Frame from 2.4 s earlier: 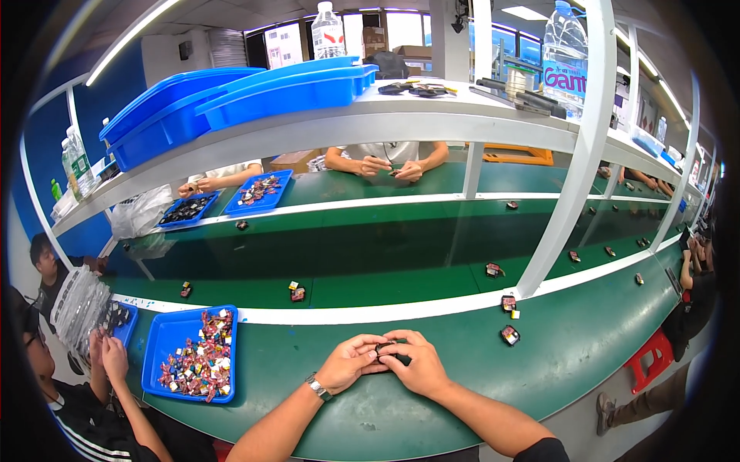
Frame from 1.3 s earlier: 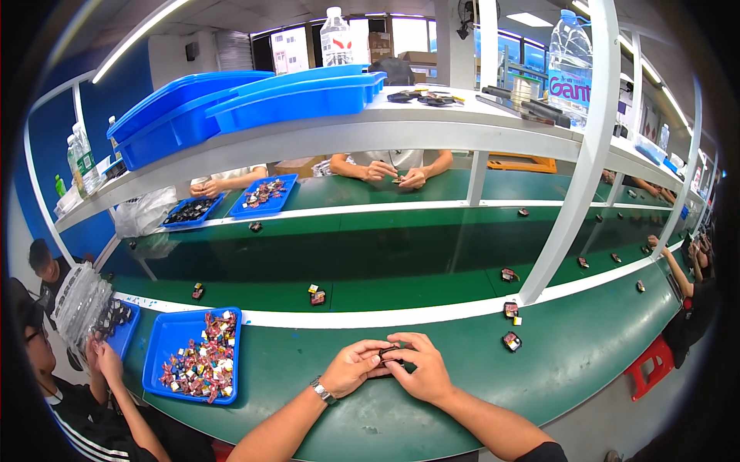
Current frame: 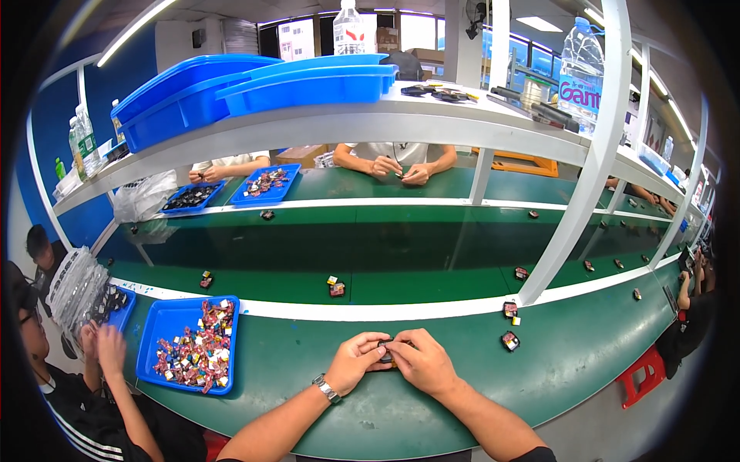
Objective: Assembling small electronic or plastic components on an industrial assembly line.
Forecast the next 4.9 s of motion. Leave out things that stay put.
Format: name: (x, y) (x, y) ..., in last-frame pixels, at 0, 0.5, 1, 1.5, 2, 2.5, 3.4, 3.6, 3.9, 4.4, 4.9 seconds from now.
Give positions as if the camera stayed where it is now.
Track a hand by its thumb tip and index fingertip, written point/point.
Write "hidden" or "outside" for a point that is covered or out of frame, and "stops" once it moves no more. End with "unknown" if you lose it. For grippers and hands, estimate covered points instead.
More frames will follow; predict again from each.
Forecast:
small black plastic housing with red circuit board: (385, 352) (392, 355) (407, 350) (421, 297) (456, 287) stops
small black plastic housing with red circuit board: (336, 289) (336, 289) (336, 289) (336, 289) (336, 289) (380, 332) (385, 349) (382, 350) (386, 350) (388, 356) (392, 350)
left hand: (382, 348)/(389, 338) (382, 347)/(388, 339) (384, 355)/(389, 342) (376, 342)/(380, 330) (367, 333)/(371, 330) (358, 325)/(367, 330) (378, 346)/(387, 338) (375, 345)/(384, 335) (380, 348)/(387, 338) (381, 357)/(389, 341) (376, 348)/(386, 341)
right hand: (397, 353)/(393, 346) (391, 351)/(395, 342) (391, 351)/(393, 344) (433, 288)/(436, 286) (362, 298)/(384, 285) (389, 334)/(397, 301) (393, 354)/(386, 338) (393, 356)/(386, 347) (395, 357)/(392, 350) (392, 359)/(389, 354) (388, 360)/(388, 353)

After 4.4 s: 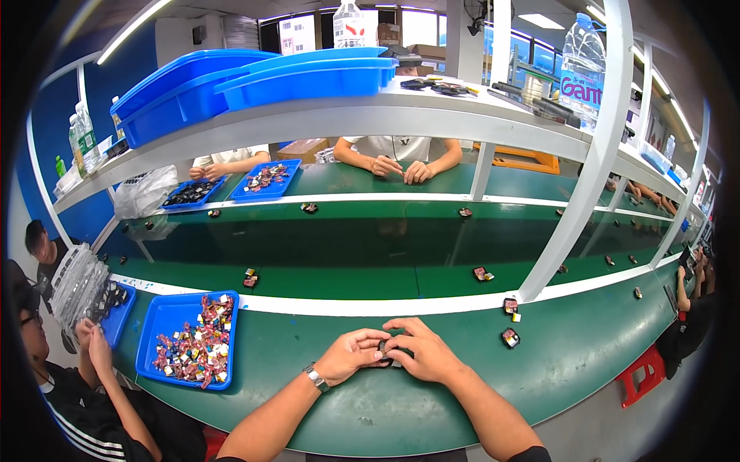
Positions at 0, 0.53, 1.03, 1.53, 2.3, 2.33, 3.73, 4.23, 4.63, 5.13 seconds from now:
small black plastic housing with red circuit board: (386, 351) (389, 346) (389, 344) (390, 338) (389, 336) (389, 337) (384, 342) (389, 343) (391, 336) (443, 285)
left hand: (380, 353)/(388, 337) (375, 344)/(385, 336) (371, 341)/(381, 335) (369, 338)/(377, 331) (369, 339)/(377, 330) (369, 339)/(377, 330) (372, 338)/(379, 331) (374, 340)/(380, 331) (369, 337)/(375, 329) (364, 327)/(369, 322)
right hand: (391, 355)/(388, 349) (387, 355)/(387, 348) (383, 354)/(381, 346) (382, 353)/(377, 341) (382, 351)/(377, 340) (382, 351)/(377, 339) (387, 345)/(387, 338) (387, 346)/(388, 341) (381, 346)/(385, 337) (437, 288)/(447, 277)

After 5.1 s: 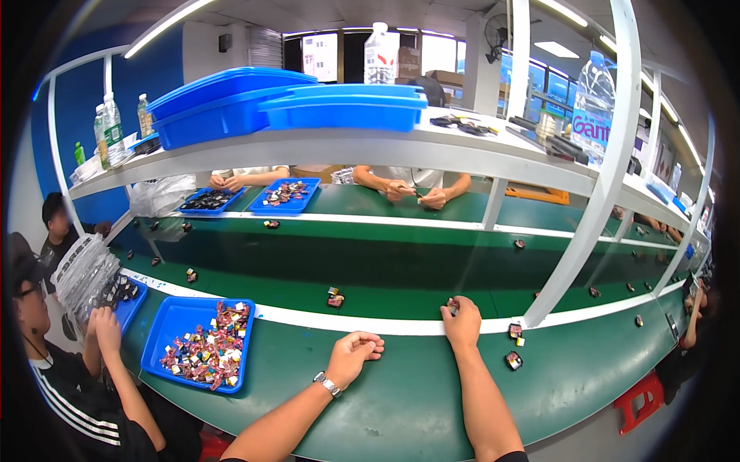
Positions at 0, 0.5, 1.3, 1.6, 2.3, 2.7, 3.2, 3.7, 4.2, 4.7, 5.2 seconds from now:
small black plastic housing with red circuit board: (335, 299) (335, 299) (396, 367) (395, 362) (393, 356) (388, 361) (389, 358) (394, 357) stops
left hand: (373, 344)/(378, 339) (345, 325)/(349, 323) (382, 346)/(397, 358) (380, 355)/(393, 360) (388, 356)/(395, 350) (391, 369)/(399, 351) (387, 356)/(397, 349) (384, 355)/(393, 349) stops
right hand: (444, 311)/(454, 301) (350, 317)/(373, 299) (399, 380)/(403, 350) (397, 377)/(389, 354) (399, 370)/(400, 362) (399, 369)/(400, 362) (399, 366)/(399, 360) (394, 367)/(393, 358) stops

